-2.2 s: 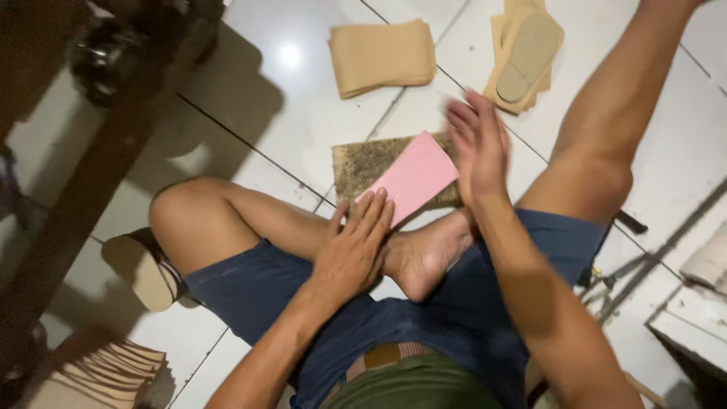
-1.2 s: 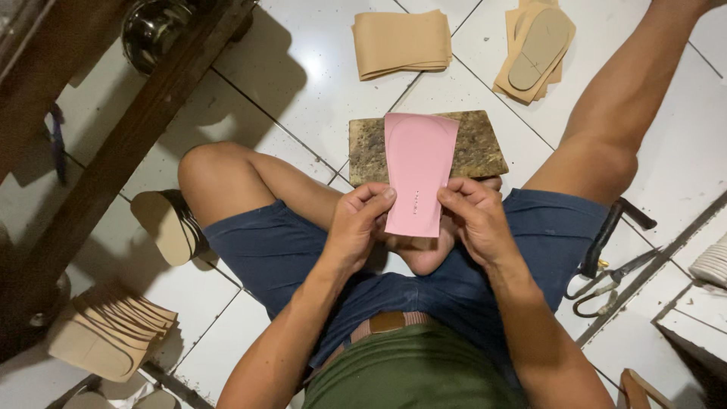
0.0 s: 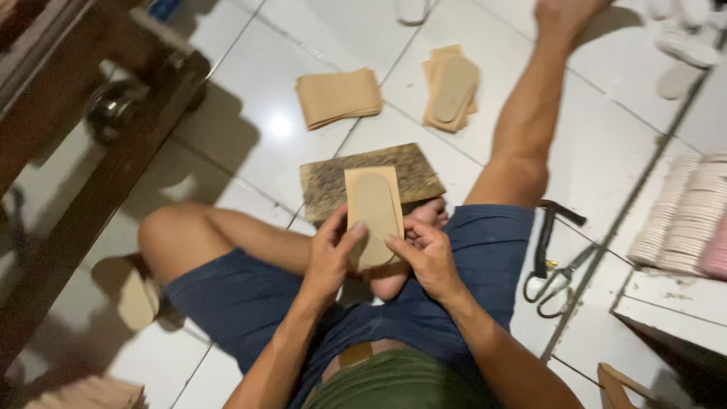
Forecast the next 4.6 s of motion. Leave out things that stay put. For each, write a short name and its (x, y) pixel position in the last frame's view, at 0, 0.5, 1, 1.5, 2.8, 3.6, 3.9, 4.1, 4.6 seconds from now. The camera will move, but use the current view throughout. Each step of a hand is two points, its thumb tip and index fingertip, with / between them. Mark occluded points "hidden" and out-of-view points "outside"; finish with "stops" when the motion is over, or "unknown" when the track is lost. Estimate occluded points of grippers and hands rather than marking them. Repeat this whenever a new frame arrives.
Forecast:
pink and tan sheet with attached insole: (374, 216) (439, 96) stops
pink and tan sheet: (338, 95) (338, 95) (338, 95) (318, 92) (355, 179) stops
beige insole: hidden hidden outside (78, 281) (294, 229) (351, 167) stops
left hand: (361, 227)/(361, 206) (324, 245)/(318, 216) (323, 325)/(304, 297) (118, 261)/(95, 272) (289, 209)/(291, 199) (328, 184)/(324, 197) (328, 181)/(325, 196) (327, 185)/(323, 199) (362, 203)/(371, 164)
right hand: (394, 238)/(392, 226) (444, 120)/(477, 87) (359, 124)/(363, 110) (302, 117)/(302, 101) (355, 218)/(352, 198) (386, 193)/(391, 170) (385, 191)/(391, 169) (383, 190)/(382, 172) (397, 183)/(400, 164)

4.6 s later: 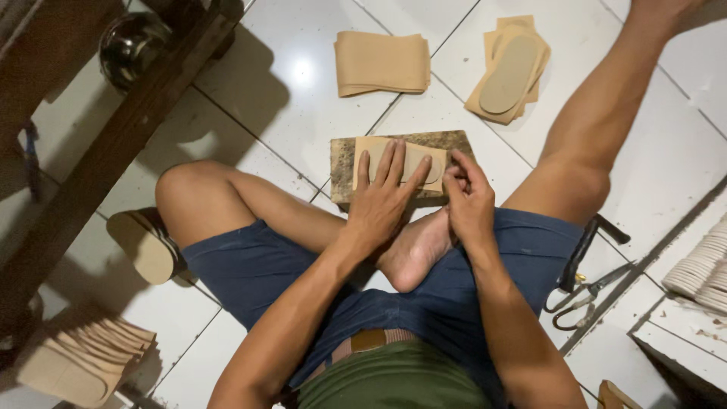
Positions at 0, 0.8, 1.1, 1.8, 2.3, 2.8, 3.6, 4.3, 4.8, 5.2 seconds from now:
pink and tan sheet: (399, 166) (410, 231) (409, 232) (393, 203) (403, 186) (384, 165) (384, 165) (382, 165) (411, 206) (408, 231)
beige insole: (402, 166) hidden hidden (392, 216) (423, 189) (410, 212) (380, 158) (377, 162) hidden hidden
left hand: (405, 196)/(425, 156) (385, 203)/(390, 203) (385, 202)/(392, 200) (353, 200)/(330, 164) (383, 195)/(390, 183) (408, 234)/(401, 196) (350, 169)/(346, 180) (384, 202)/(368, 177) (397, 213)/(399, 198) (384, 205)/(386, 203)
right hand: (446, 176)/(453, 154) (442, 206)/(433, 203) (441, 206)/(431, 205) (416, 224)/(413, 198) (427, 194)/(433, 180) (409, 230)/(411, 203) (416, 182)/(424, 158) (423, 178)/(429, 152) (444, 190)/(435, 180) (436, 208)/(431, 204)

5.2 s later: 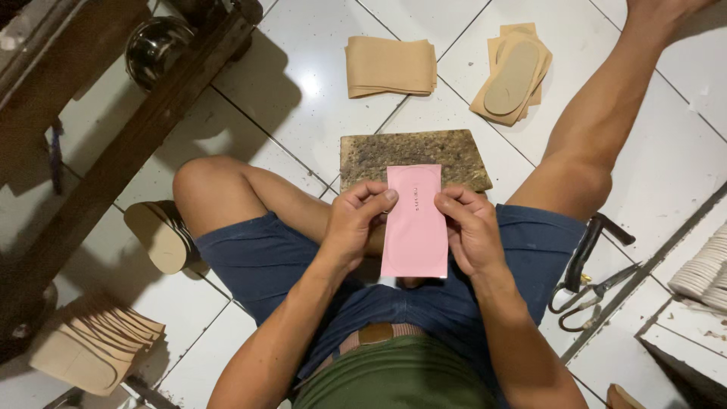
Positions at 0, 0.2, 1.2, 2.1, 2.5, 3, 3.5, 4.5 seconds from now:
pink and tan sheet: (415, 222) (415, 229) (412, 170) (425, 150) (422, 163) (425, 207) (418, 239) (415, 262)
beige insole: hidden hidden hidden hidden hidden (426, 207) (419, 243) hidden
left hand: (392, 195)/(393, 193) (393, 199)/(395, 196) (378, 200)/(378, 170) (372, 215)/(388, 185) (390, 196)/(394, 174) (412, 228)/(413, 211) (414, 219)/(415, 195) (400, 254)/(403, 241)
right hand: (442, 198)/(437, 196) (443, 202)/(436, 203) (445, 157)/(448, 149) (375, 176)/(367, 133) (529, 101)/(499, 89) (455, 205)/(452, 203) (451, 234)/(453, 232) (458, 221)/(442, 220)

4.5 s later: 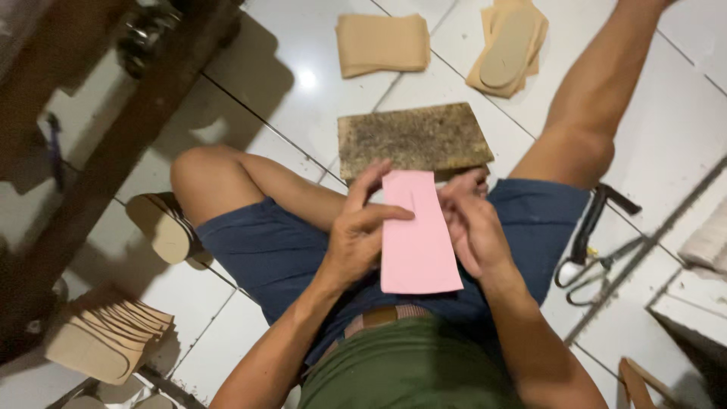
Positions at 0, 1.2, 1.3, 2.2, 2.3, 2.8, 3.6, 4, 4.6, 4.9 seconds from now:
pink and tan sheet: (417, 233) (412, 224) (413, 224) (456, 158) (452, 157) (447, 160) (576, 50) (508, 38) stops
beige insole: hidden hidden hidden (457, 158) (453, 157) (447, 163) (577, 51) (511, 37) stops
pink and tan sheet: (383, 44) (383, 44) (383, 44) (383, 44) (383, 44) (383, 44) (383, 44) (383, 44) (383, 44) (369, 34)
beige insole: (158, 228) (158, 228) (158, 228) (158, 228) (158, 228) (158, 228) (158, 228) (158, 228) (158, 228) (143, 210)
left hand: (400, 223)/(403, 210) (385, 199)/(391, 197) (386, 198)/(392, 192) (401, 208)/(400, 179) (411, 209)/(419, 198) (417, 217)/(418, 209) (401, 207)/(406, 189) (361, 193)/(364, 181) (94, 204)/(81, 196) (153, 199)/(133, 205)
right hand: (459, 190)/(442, 190) (438, 195)/(429, 198) (439, 196)/(431, 199) (468, 179)/(461, 162) (464, 177)/(457, 162) (450, 187)/(448, 173) (576, 94)/(573, 90) (496, 69)/(524, 40) (406, 72)/(410, 53) (381, 61)/(379, 46)

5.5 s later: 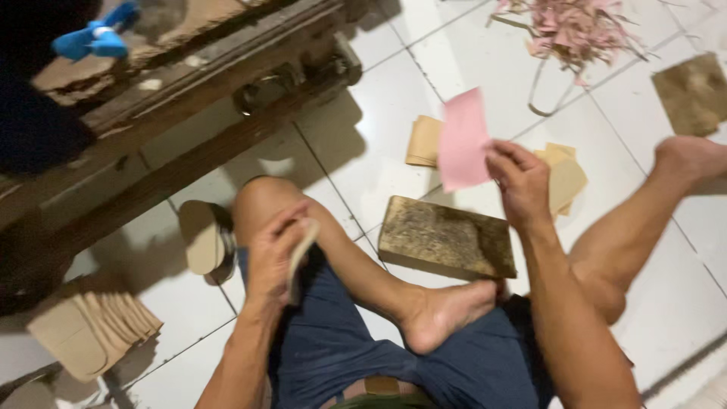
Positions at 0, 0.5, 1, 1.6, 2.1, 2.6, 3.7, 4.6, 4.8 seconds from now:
pink and tan sheet: (465, 140) (453, 244) (456, 243) (456, 243) (456, 242) (441, 268) (436, 311) (455, 255) (435, 256)
beige insole: (301, 257) (395, 266) (424, 263) (455, 246) (456, 244) hidden hidden hidden (469, 245)
left hand: (303, 223)/(306, 205) (414, 239)/(423, 213) (405, 239)/(402, 236) (431, 232)/(421, 239) (432, 233)/(413, 240) (426, 273)/(425, 268) (441, 319)/(441, 267) (419, 281)/(437, 255) (417, 287)/(438, 257)
right hand: (492, 153)/(488, 142) (481, 262)/(480, 245) (453, 275)/(450, 263) (485, 257)/(493, 248) (475, 258)/(493, 237) (463, 285)/(463, 268) (460, 294)/(461, 289) (488, 250)/(493, 242) (460, 263)/(467, 257)

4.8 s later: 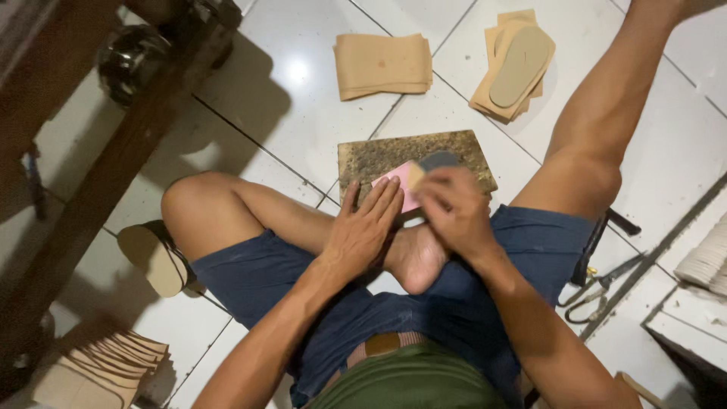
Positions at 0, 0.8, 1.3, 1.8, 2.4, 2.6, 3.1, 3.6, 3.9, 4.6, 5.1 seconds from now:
pink and tan sheet: (403, 186) (427, 179) (422, 178) (408, 213) (565, 35) (513, 64) stops
beige insole: (436, 162) hidden hidden (408, 213) (568, 35) (519, 62) stops
beige insole: (149, 260) (149, 260) (149, 260) (149, 260) (149, 260) (149, 260) (149, 260) (139, 251) (161, 273) (320, 221) (318, 220)
pink and tan sheet: (383, 65) (383, 65) (383, 65) (383, 65) (383, 65) (383, 65) (383, 65) (383, 65) (383, 65) (371, 49) (390, 112)
left hand: (388, 229)/(399, 191) (378, 226)/(396, 193) (400, 217)/(408, 196) (400, 202)/(399, 191) (391, 217)/(394, 205) (385, 211)/(389, 200) (256, 222)/(250, 206) (150, 242)/(133, 252) (126, 249)/(117, 226) (317, 198)/(322, 180) (310, 195)/(317, 178)
right hand: (423, 191)/(427, 182) (394, 185)/(392, 138) (436, 199)/(447, 169) (452, 224)/(436, 217) (605, 69)/(600, 62) (502, 117)/(535, 87) (440, 156)/(451, 134) (434, 158)/(449, 135) (421, 130)/(433, 99) (386, 44)/(381, 39) (420, 153)/(413, 140)

